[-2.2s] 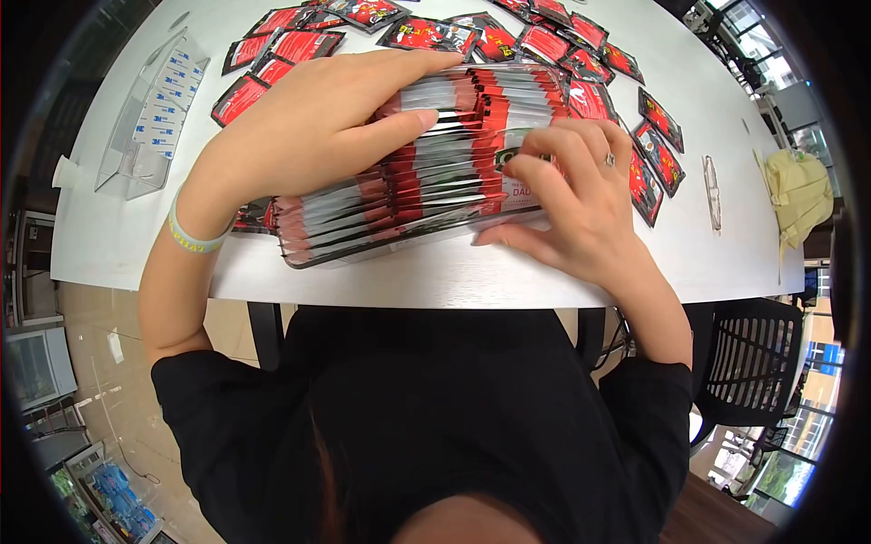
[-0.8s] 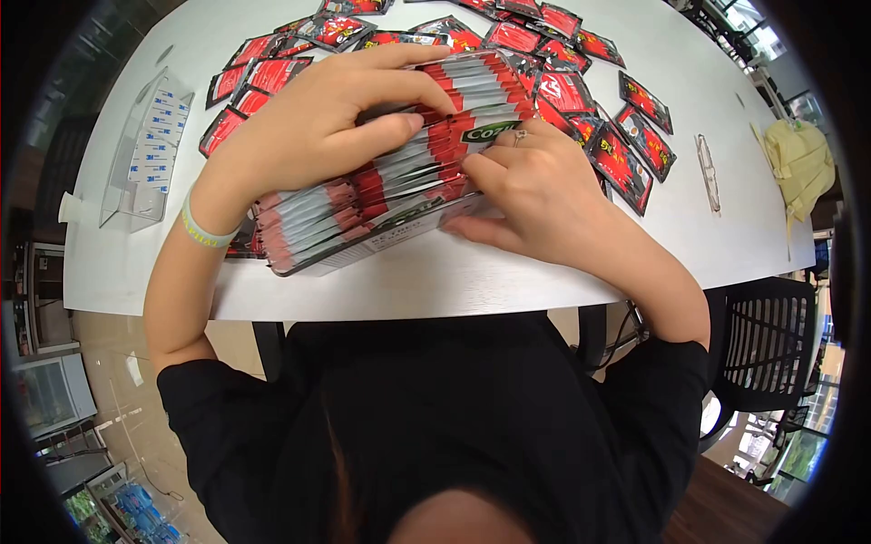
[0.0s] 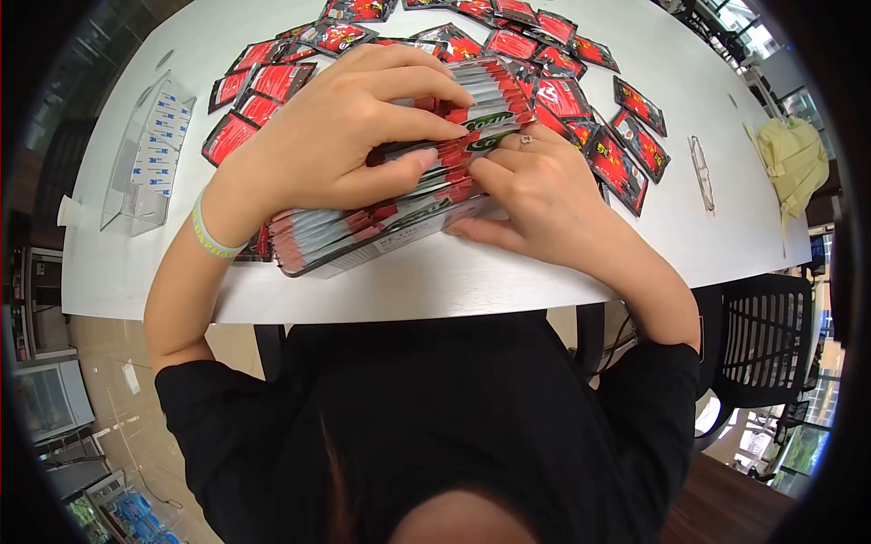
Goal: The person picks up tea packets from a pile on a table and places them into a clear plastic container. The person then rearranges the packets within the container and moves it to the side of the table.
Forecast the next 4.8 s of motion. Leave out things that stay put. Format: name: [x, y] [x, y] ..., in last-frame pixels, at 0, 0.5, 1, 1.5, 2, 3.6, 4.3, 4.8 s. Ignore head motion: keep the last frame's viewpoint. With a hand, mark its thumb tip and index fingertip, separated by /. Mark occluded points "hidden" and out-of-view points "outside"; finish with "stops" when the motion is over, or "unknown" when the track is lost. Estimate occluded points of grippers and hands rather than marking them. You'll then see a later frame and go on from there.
left hand: [404, 153]/[442, 130] [400, 156]/[447, 134] [402, 160]/[456, 133] [420, 164]/[456, 114] [425, 172]/[453, 121] [447, 181]/[460, 96] [430, 182]/[454, 95] [430, 183]/[457, 97]

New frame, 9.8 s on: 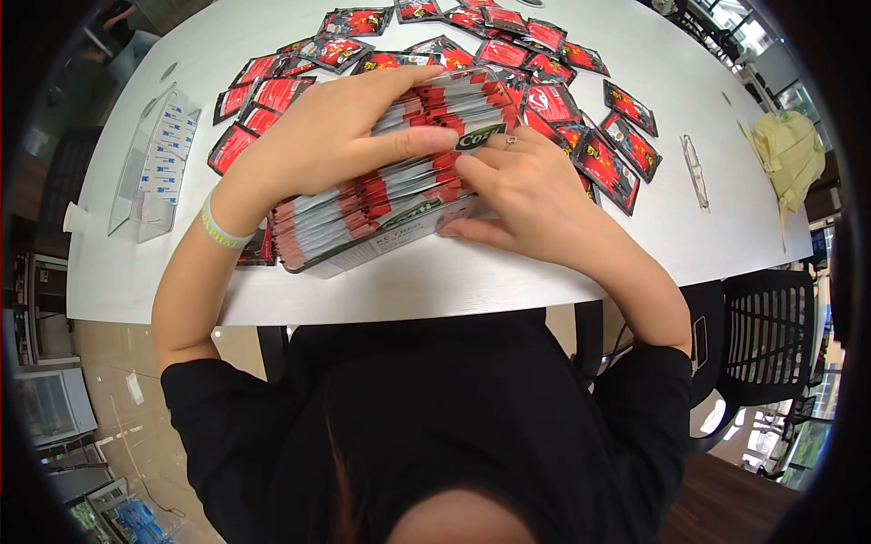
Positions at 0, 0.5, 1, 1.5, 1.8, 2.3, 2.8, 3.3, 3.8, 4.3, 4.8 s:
clear plastic container filled with tea packets: [400, 174] [397, 171] [395, 172] [396, 173] [391, 168] [387, 170] [391, 166] [381, 170] stops
left hand: [426, 127]/[432, 73] [401, 204]/[428, 82] [416, 188]/[427, 88] [409, 186]/[425, 83] [335, 84]/[365, 57] [264, 103]/[323, 90] [239, 324]/[276, 200] [268, 496]/outside [253, 512]/outside [194, 498]/[196, 536] [174, 86]/[205, 42]
right hand: [454, 224]/[477, 186] [455, 223]/[479, 185] [453, 234]/[480, 191] [451, 225]/[486, 197] [445, 222]/[488, 195] [448, 225]/[476, 199] [443, 226]/[483, 204] [445, 226]/[482, 199] [439, 223]/[482, 200] [440, 224]/[481, 199] [464, 216]/[491, 167]

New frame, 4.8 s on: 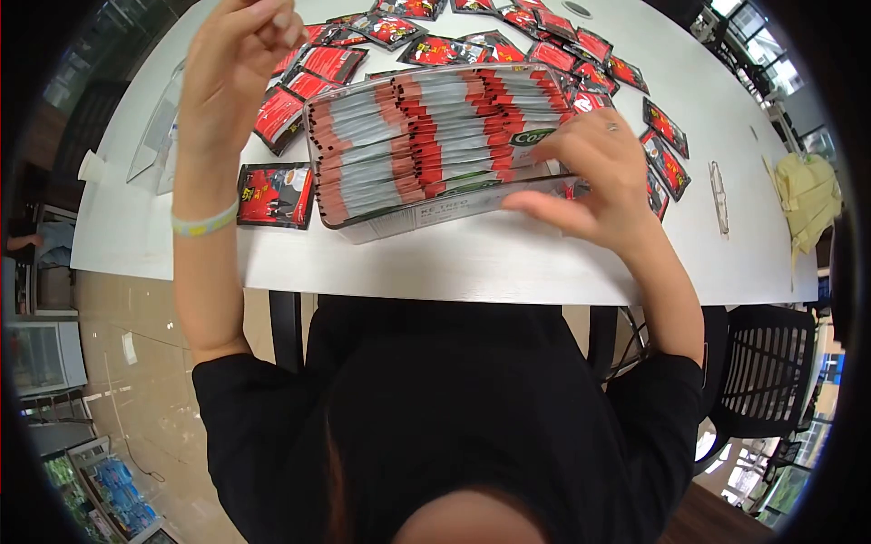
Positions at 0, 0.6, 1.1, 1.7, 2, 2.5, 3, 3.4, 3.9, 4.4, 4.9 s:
clear plastic container filled with tea packets: [438, 147] [447, 145] [426, 145] [429, 148] [429, 150] [437, 143] [445, 151] [459, 143] [445, 145] [299, 143] [176, 164]
left hand: [243, 21]/outside [366, 45]/[391, 36] [374, 53]/[397, 42] [482, 208]/[441, 57] [506, 186]/[472, 84] [493, 182]/[469, 83] [496, 194]/[469, 82] [434, 229]/[388, 63] [389, 240]/[287, 94] [267, 266]/[145, 164] [177, 229]/[114, 217]
right hand: [516, 202]/[549, 158] [537, 153]/[513, 32] [543, 149]/[461, 40] [540, 174]/[470, 45] [534, 171]/[474, 47] [536, 158]/[483, 51] [524, 152]/[481, 52] [528, 155]/[508, 31] [548, 211]/[566, 45] [501, 197]/[518, 2] [439, 173]/[448, 14]

